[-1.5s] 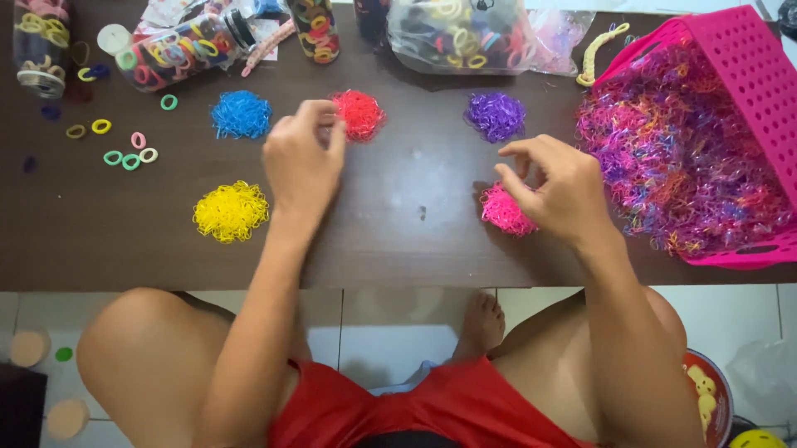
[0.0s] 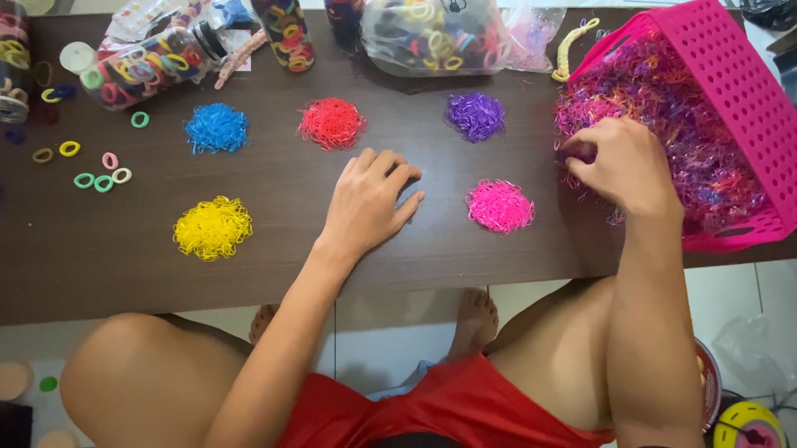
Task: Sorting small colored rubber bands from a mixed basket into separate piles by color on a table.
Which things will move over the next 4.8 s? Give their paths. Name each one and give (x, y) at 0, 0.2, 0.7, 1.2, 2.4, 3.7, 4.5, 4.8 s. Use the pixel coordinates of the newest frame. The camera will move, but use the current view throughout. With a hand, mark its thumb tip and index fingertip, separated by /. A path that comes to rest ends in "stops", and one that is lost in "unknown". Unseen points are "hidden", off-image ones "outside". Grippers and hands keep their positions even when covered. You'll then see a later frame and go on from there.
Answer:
small purple rubber band: hidden hidden (586, 127) (546, 137) (501, 121) hidden hidden hidden
small pale pink rubber band: hidden hidden hidden hidden hidden (510, 157) (556, 149) hidden
right hand: (575, 159)/(566, 148) (577, 156)/(571, 156) (594, 133)/(588, 136) (551, 148)/(547, 134) (506, 132)/(504, 118) (539, 151)/(534, 143) (561, 152)/(556, 148) (605, 114)/(602, 114)

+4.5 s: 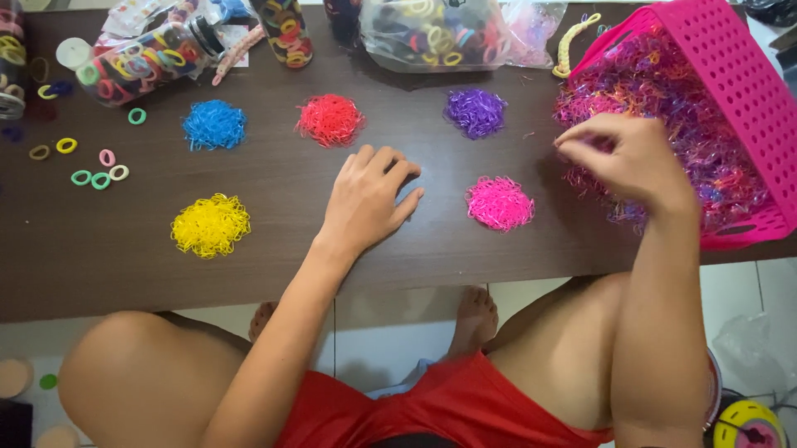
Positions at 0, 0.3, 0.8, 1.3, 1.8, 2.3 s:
right hand: (562, 149)/(557, 144) (606, 110)/(603, 111) (573, 120)/(579, 114) (590, 111)/(596, 103) (596, 110)/(601, 105) (615, 100)/(609, 100)

